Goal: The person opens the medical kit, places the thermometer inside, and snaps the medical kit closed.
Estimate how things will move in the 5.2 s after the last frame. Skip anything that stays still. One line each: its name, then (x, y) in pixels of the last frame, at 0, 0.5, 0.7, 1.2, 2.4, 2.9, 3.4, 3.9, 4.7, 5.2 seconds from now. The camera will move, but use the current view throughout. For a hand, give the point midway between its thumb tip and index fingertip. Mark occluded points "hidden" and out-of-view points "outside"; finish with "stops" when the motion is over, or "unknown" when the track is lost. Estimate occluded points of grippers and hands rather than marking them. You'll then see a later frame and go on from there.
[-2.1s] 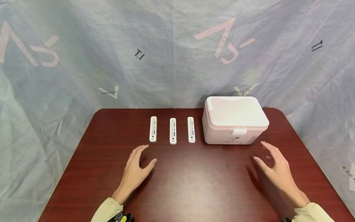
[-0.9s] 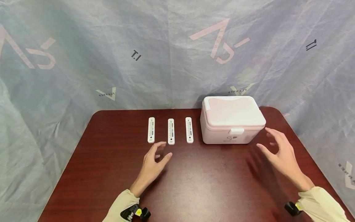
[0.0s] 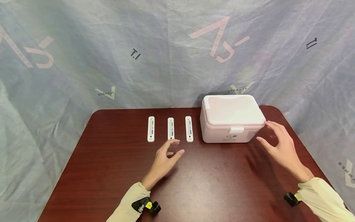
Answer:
left hand: (182, 147) (190, 146) (193, 145) (200, 143) (216, 142) (223, 143) (225, 140) (230, 137) (236, 132) (235, 132)
right hand: (263, 131) (262, 127) (261, 126) (259, 123) (254, 122) stops

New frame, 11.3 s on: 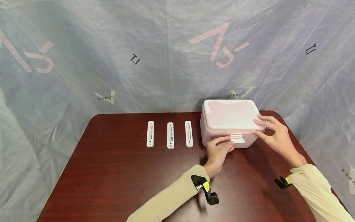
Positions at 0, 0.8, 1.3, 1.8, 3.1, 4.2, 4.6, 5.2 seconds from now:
left hand: (234, 141) (232, 142) (222, 141) (215, 136) (212, 127) (213, 128) (213, 127) (214, 124)
right hand: (256, 127) (256, 127) (257, 128) (262, 129) (262, 127) (262, 127) (263, 125) (266, 123)

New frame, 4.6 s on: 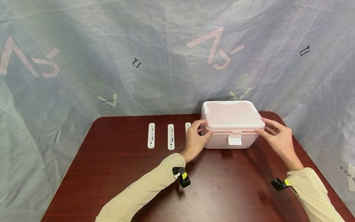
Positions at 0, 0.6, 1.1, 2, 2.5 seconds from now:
left hand: (211, 127) (212, 123) (212, 120) (213, 114) (213, 108)
right hand: (261, 125) (263, 122) (265, 118) (266, 112) (266, 108)

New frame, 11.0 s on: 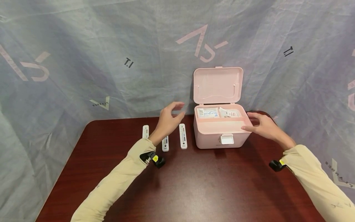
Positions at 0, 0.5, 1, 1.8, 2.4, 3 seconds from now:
left hand: (184, 108) (180, 113) (172, 117) (161, 124) (155, 128) (151, 131)

